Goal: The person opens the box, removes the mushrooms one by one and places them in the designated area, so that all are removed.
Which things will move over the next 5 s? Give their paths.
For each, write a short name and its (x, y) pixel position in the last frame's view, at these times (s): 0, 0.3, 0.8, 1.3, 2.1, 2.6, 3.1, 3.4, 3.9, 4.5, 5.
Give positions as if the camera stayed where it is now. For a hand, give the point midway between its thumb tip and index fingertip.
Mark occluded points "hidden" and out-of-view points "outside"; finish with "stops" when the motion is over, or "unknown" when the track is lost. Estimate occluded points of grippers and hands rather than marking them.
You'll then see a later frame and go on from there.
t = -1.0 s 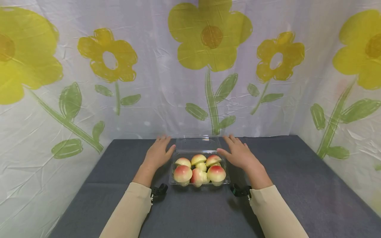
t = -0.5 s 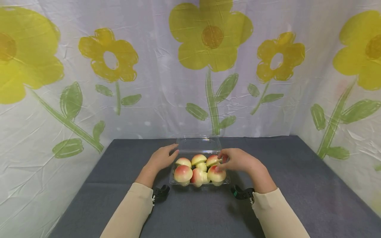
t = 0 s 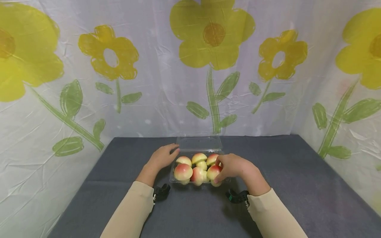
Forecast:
red-capped yellow toy mushroom: (215, 175) (215, 174) (218, 161) (227, 148) (236, 148) (234, 153) stops
right hand: (211, 176) (211, 174) (215, 160) (222, 144) (232, 143) (231, 147) (232, 147) (231, 147) (229, 141) (212, 147) (208, 160)

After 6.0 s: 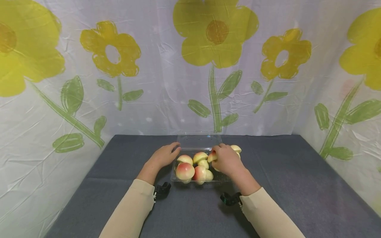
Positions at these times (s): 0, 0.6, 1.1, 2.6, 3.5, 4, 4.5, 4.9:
red-capped yellow toy mushroom: (213, 159) (214, 154) (215, 153) (244, 145) (248, 153) stops
right hand: (210, 157) (211, 153) (211, 150) (241, 139) (245, 147) (244, 147) (246, 142) (241, 137)

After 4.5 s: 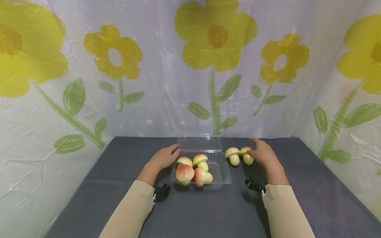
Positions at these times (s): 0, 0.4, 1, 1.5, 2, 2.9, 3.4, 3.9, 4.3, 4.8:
red-capped yellow toy mushroom: (202, 177) (202, 177) (202, 177) (202, 177) (202, 177) (200, 175) (202, 174) (204, 170) (204, 167) (206, 164)
right hand: (246, 144) (241, 139) (230, 139) (214, 149) (201, 167) (196, 176) (198, 173) (200, 168) (199, 165) (202, 162)

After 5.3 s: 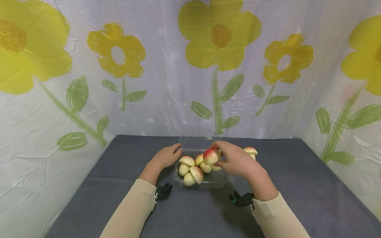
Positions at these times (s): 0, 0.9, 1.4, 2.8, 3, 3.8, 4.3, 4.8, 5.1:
red-capped yellow toy mushroom: (212, 159) (231, 149) (245, 145) (267, 147) (267, 149) (264, 155) stops
right hand: (209, 157) (229, 147) (242, 143) (266, 142) (265, 145) (264, 150) (264, 149) (262, 144) (258, 141)

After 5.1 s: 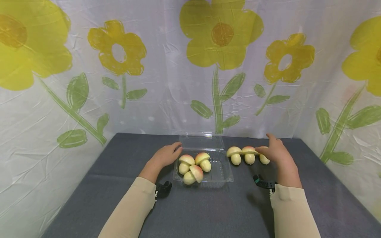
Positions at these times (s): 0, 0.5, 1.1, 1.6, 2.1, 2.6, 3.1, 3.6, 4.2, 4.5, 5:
red-capped yellow toy mushroom: (193, 175) (193, 175) (193, 175) (193, 175) (193, 175) (193, 175) (192, 175) (191, 174) (191, 175) (193, 173) (199, 168)
right hand: (258, 141) (248, 138) (232, 138) (218, 143) (206, 149) (195, 157) (190, 168) (189, 171) (190, 170) (192, 169) (196, 163)

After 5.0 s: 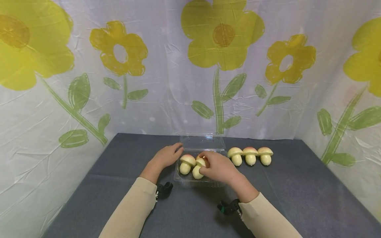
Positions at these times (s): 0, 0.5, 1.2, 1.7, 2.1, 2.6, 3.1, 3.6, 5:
red-capped yellow toy mushroom: (199, 169) (207, 162) (220, 158) (229, 158) (235, 158) (242, 166) (239, 171) stops
right hand: (197, 163) (205, 156) (217, 153) (227, 152) (234, 155) (240, 161) (236, 167) (235, 166) (229, 155)

